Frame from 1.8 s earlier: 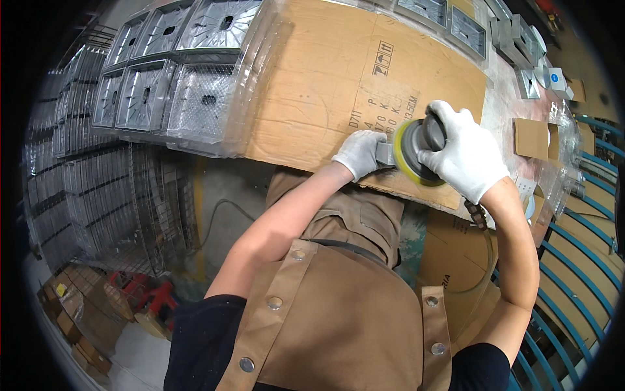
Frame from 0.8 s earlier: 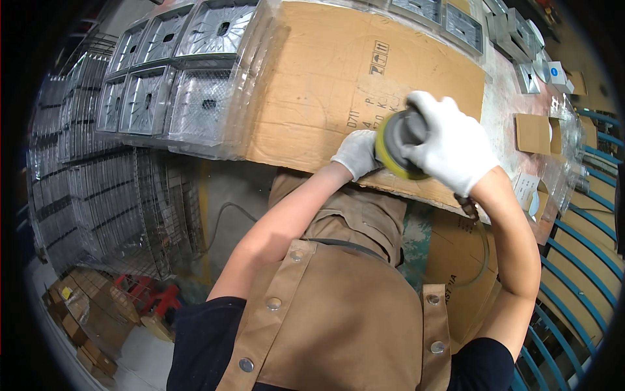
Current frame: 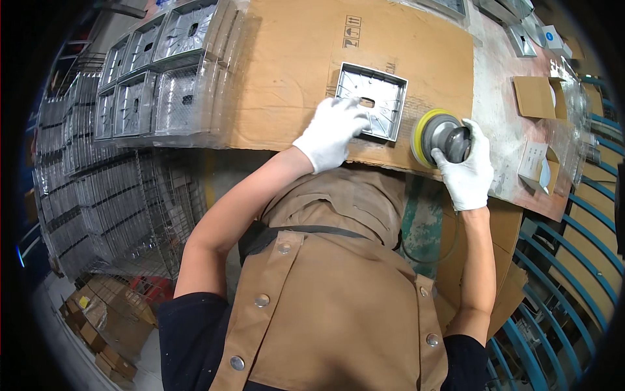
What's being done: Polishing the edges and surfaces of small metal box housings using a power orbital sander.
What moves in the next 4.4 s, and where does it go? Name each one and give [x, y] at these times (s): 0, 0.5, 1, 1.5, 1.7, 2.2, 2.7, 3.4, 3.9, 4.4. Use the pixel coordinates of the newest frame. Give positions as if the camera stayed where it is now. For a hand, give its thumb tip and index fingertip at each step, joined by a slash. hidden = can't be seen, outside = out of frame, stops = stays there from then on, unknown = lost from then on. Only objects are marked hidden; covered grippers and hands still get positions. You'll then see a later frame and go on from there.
orbital sander with yellow pad: [441, 140] [406, 131] [404, 131] [422, 149] [419, 143] [443, 118] [455, 135] [444, 131] [466, 137] [356, 101]
square metal box housing: [370, 102] [372, 104] [374, 103] [378, 105] [392, 113] [392, 116] [391, 115] [388, 109] [393, 110] [430, 112]
left hand: [352, 139]/[365, 124] [346, 88]/[343, 57] [346, 91]/[347, 55] [356, 80]/[357, 57] [373, 90]/[380, 64] [377, 93]/[385, 66] [394, 162]/[395, 139] [348, 111]/[359, 113] [347, 79]/[357, 92] [368, 87]/[374, 86]
right hand: [439, 151]/[466, 120] [411, 145]/[412, 111] [415, 146]/[407, 109] [424, 163]/[435, 128] [426, 156]/[435, 121] [448, 126]/[455, 98] [451, 139]/[479, 112] [441, 134]/[466, 116] [458, 138]/[490, 118] [369, 124]/[356, 78]

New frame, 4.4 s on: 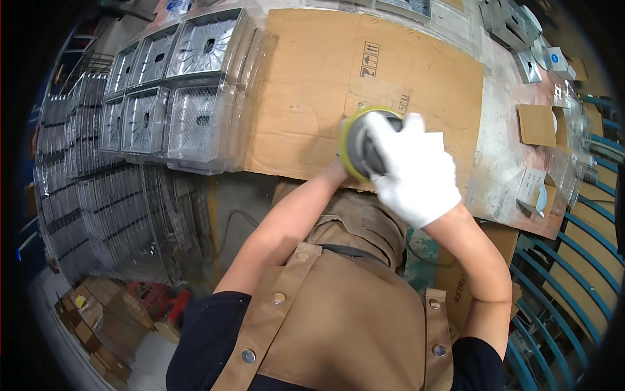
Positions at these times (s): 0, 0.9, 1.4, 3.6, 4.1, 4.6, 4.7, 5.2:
orbital sander with yellow pad: [368, 144] [468, 154] [389, 176] [378, 152] [473, 170] [440, 173] [438, 172] [454, 165]
square metal box housing: [434, 142] [405, 144] [402, 145] [419, 156] [391, 149] [396, 160] [410, 159] [382, 143]
left hand: [374, 116]/[380, 114] [359, 108]/[369, 128] [363, 111]/[367, 136] [389, 141]/[386, 135] [357, 110]/[362, 133] [375, 104]/[376, 113] [406, 168]/[416, 135] [389, 177]/[393, 170]
right hand: [379, 166]/[370, 121] [467, 163]/[486, 124] [399, 194]/[398, 149] [386, 179]/[377, 138] [471, 174]/[492, 149] [434, 183]/[461, 157] [432, 180]/[459, 154] [451, 174]/[475, 154]

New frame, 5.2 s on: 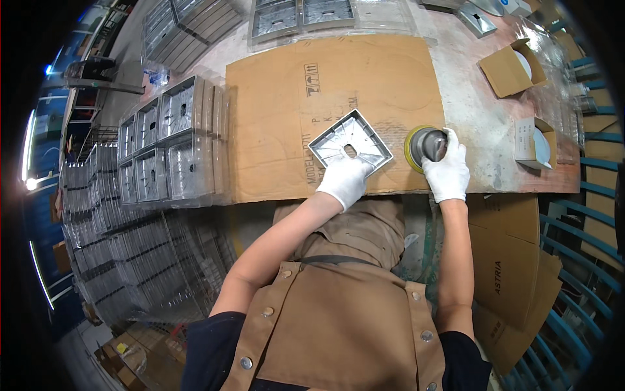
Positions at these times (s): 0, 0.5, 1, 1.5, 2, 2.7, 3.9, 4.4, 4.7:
orbital sander with yellow pad: [428, 148] [428, 146] [458, 137] [416, 129] [404, 125] [396, 122] [402, 122] [441, 120] [365, 146]
square metal box housing: [351, 147] [387, 147] [383, 148] [381, 145] [377, 147] [374, 147] [380, 146] [388, 146] [381, 147]
left hand: [365, 176]/[368, 170] [379, 158]/[375, 130] [376, 164]/[358, 151] [380, 159]/[366, 147] [381, 161]/[365, 150] [382, 160]/[367, 149] [382, 160]/[364, 146] [377, 153]/[367, 149] [370, 149]/[366, 140]
right hand: [428, 158]/[446, 129] [422, 154]/[444, 126] [450, 139]/[475, 110] [416, 135]/[420, 96] [412, 130]/[412, 91] [402, 128]/[405, 91] [401, 128]/[406, 87] [437, 124]/[451, 89] [370, 163]/[365, 126]

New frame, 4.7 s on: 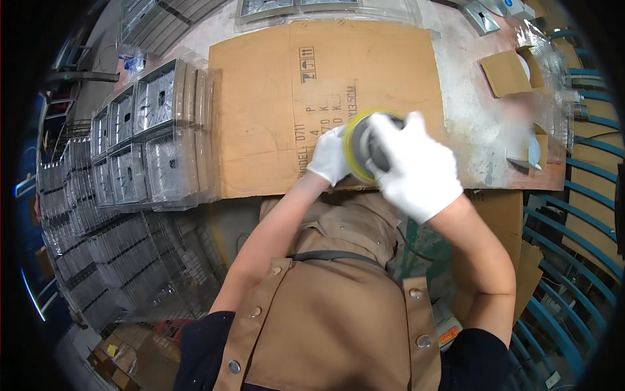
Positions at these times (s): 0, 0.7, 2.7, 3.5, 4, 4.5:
orbital sander with yellow pad: [373, 146] [423, 144] [342, 148] [365, 131] [332, 140] [329, 148]
square metal box housing: [380, 141] [367, 142] [329, 154] [344, 149] [331, 157] [327, 157]
left hand: [369, 144]/[363, 134] [361, 163]/[344, 143] [338, 160]/[335, 141] [342, 159]/[334, 148] stops
right hand: [377, 164]/[374, 124] [421, 148]/[449, 114] [354, 161]/[340, 122] [370, 138]/[367, 96] [344, 152]/[330, 110] [345, 164]/[327, 123]

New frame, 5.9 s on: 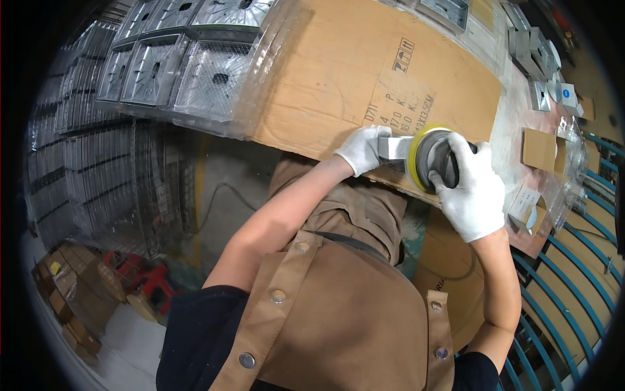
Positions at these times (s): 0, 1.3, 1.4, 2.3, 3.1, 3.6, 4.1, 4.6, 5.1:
orbital sander with yellow pad: [436, 160] [482, 153] [466, 152] [469, 154] [487, 151] [409, 151] [420, 152] [485, 178] [453, 176]
square metal box housing: [395, 149] [408, 151] [401, 151] [408, 153] [411, 150] [430, 154] [434, 152] [405, 152] [396, 152]
left hand: [394, 155]/[389, 143] [382, 143]/[384, 143] [385, 156]/[382, 144] [387, 161]/[389, 145] [386, 153]/[384, 144] [396, 153]/[401, 139] [387, 156]/[390, 137] [382, 154]/[379, 145] [380, 159]/[379, 150]
right hand: [437, 177]/[444, 135] [480, 162]/[503, 128] [468, 157]/[490, 120] [476, 150]/[484, 120] [490, 149]/[507, 123] [409, 186]/[407, 139] [417, 173]/[424, 143] [481, 187]/[511, 161] [453, 195]/[472, 162]

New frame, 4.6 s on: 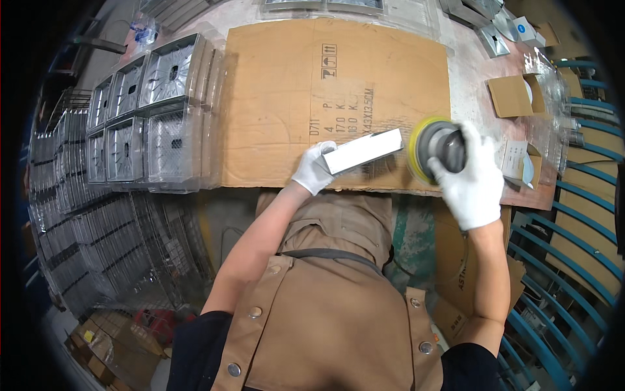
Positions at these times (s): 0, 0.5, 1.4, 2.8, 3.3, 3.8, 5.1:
orbital sander with yellow pad: [437, 151] [402, 161] [404, 155] [416, 139] [361, 150] [347, 154] [421, 161]
square metal box housing: [363, 152] [355, 155] [356, 152] [362, 151] [335, 161] [396, 135] [378, 143]
left hand: [342, 162]/[337, 154] [342, 167]/[337, 158] [342, 164]/[337, 156] [346, 162]/[340, 154] [350, 164]/[348, 148] [350, 156]/[352, 142] [388, 149]/[381, 137]
right hand: [439, 161]/[459, 121] [408, 180]/[416, 140] [413, 166]/[421, 129] [416, 151]/[430, 110] [365, 167]/[363, 132] [361, 171]/[351, 137] [418, 166]/[443, 141]

